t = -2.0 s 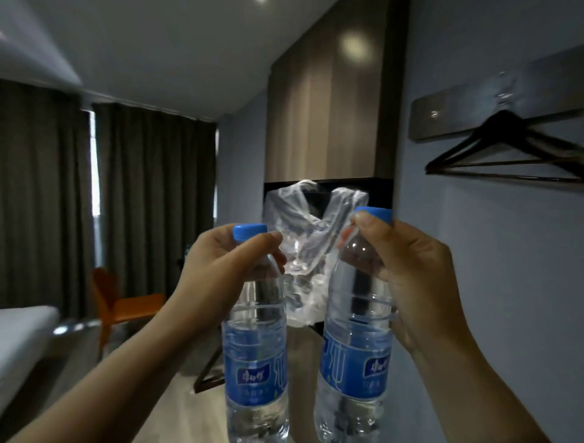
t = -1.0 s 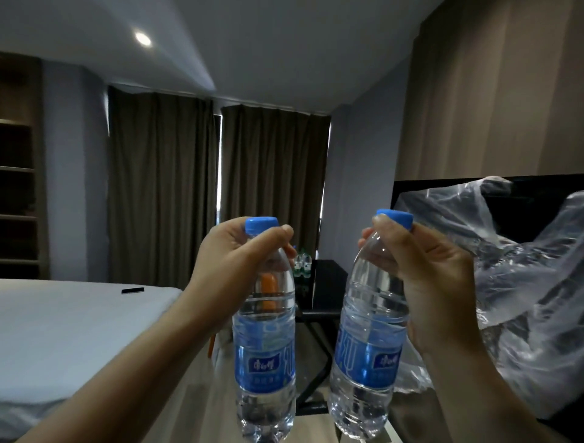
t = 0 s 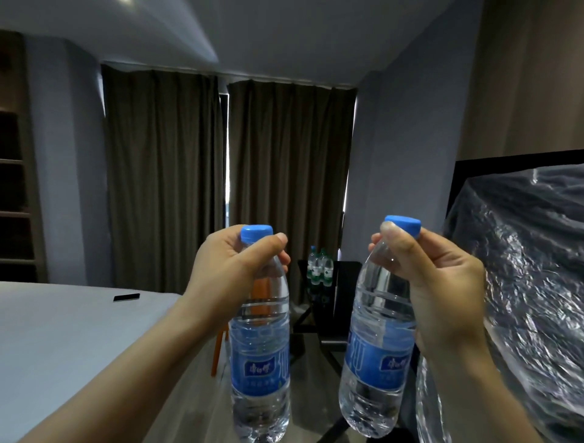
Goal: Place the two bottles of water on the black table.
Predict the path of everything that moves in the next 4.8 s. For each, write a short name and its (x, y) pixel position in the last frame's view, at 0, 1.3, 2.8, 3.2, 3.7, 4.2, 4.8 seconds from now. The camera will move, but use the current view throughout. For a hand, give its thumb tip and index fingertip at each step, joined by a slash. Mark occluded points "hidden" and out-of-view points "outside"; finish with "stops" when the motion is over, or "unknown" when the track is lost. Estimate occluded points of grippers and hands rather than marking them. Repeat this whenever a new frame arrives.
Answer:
blue-capped water bottle: (260, 336) (285, 234) (298, 237) (308, 250) (316, 256) (321, 260) (323, 260)
blue-capped water bottle: (381, 329) (319, 232) (317, 241) (324, 251) (328, 260) (327, 264) (324, 268)
left hand: (285, 237)/(286, 251) (293, 205)/(293, 211) (306, 231)/(304, 234) (316, 249)/(313, 249) (324, 257)/(320, 258) (327, 263)/(324, 262) (329, 263)/(326, 262)
right hand: (390, 228)/(379, 234) (318, 204)/(317, 209) (317, 228)/(320, 227) (323, 242)/(324, 237) (326, 251)/(328, 247) (326, 256)/(328, 250) (323, 261)/(324, 255)

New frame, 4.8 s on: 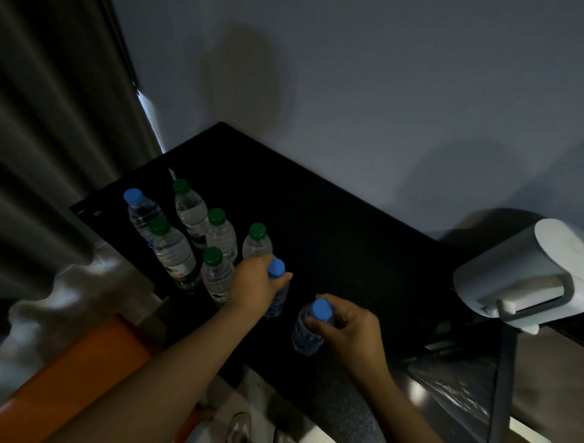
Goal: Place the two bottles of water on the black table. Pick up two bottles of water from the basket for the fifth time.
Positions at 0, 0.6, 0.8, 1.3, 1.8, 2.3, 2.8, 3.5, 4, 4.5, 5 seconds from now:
left hand: (291, 271)/(277, 274) (290, 273)/(276, 274) (290, 271)/(275, 272) (307, 271)/(303, 247) (403, 381)/(418, 335) outside unknown
right hand: (310, 320)/(312, 308) (302, 330)/(301, 303) (304, 337)/(312, 296) (343, 352)/(349, 320) (438, 437)/(468, 382) outside unknown

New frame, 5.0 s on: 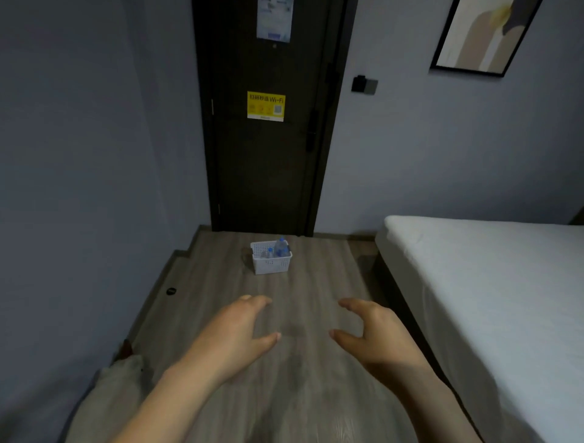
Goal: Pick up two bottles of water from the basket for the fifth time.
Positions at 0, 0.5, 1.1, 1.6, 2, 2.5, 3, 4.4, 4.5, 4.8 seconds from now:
left hand: (285, 326)/(278, 289) (291, 237)/(286, 222) (300, 198)/(295, 192) (287, 175)/(285, 172) (287, 172)/(285, 170) (286, 184)/(282, 183) (279, 218)/(276, 217) (284, 241)/(282, 238) stops
right hand: (328, 326)/(336, 290) (318, 239)/(322, 224) (322, 200)/(325, 193) (307, 175)/(309, 171) (304, 173)/(305, 169) (301, 183)/(301, 181) (290, 219)/(291, 217) (282, 250)/(283, 247) stops

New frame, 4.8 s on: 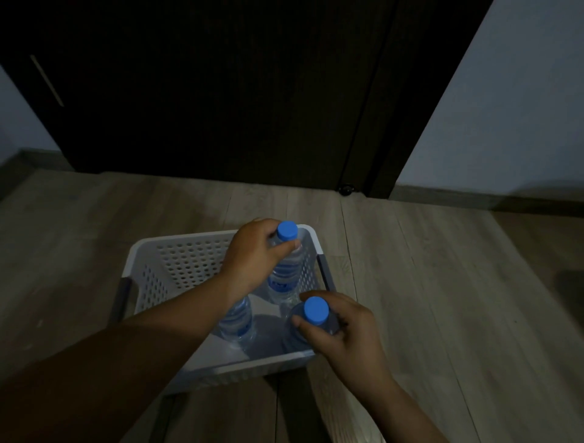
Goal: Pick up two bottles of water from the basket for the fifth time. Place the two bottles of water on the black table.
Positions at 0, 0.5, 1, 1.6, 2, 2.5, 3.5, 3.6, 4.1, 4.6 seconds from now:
blue-capped water bottle: (286, 263) (276, 233) outside hidden hidden hidden hidden hidden hidden hidden
blue-capped water bottle: (308, 324) (341, 277) outside hidden hidden hidden hidden hidden hidden hidden
left hand: (298, 241)/(291, 230) (287, 191)/(280, 178) unknown
right hand: (296, 319)/(296, 304) (363, 217)/(347, 221) unknown

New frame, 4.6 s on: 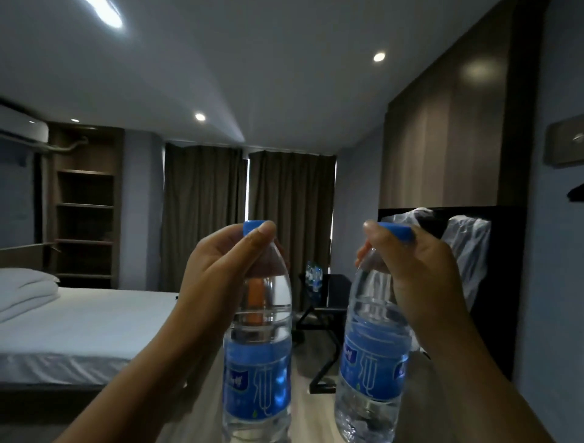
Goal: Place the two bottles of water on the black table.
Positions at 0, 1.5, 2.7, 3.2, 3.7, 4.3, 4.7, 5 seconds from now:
blue-capped water bottle: (258, 343) (273, 266) (281, 246) (283, 244) (293, 244) (306, 249) (306, 255) (307, 262)
blue-capped water bottle: (375, 340) (298, 267) (295, 248) (296, 246) (304, 247) (316, 250) (315, 256) (315, 262)
left hand: (270, 233)/(279, 255) (276, 243)/(277, 247) (283, 234)/(283, 237) (286, 234)/(286, 235) (296, 236)/(296, 237) (309, 245)/(309, 245) (310, 253)/(310, 251) (310, 261)/(311, 260)
right hand: (375, 225)/(365, 237) (298, 241)/(298, 247) (295, 234)/(295, 239) (296, 235)/(297, 238) (306, 237)/(306, 240) (317, 244)/(317, 246) (316, 252)/(317, 254) (317, 259)/(319, 260)

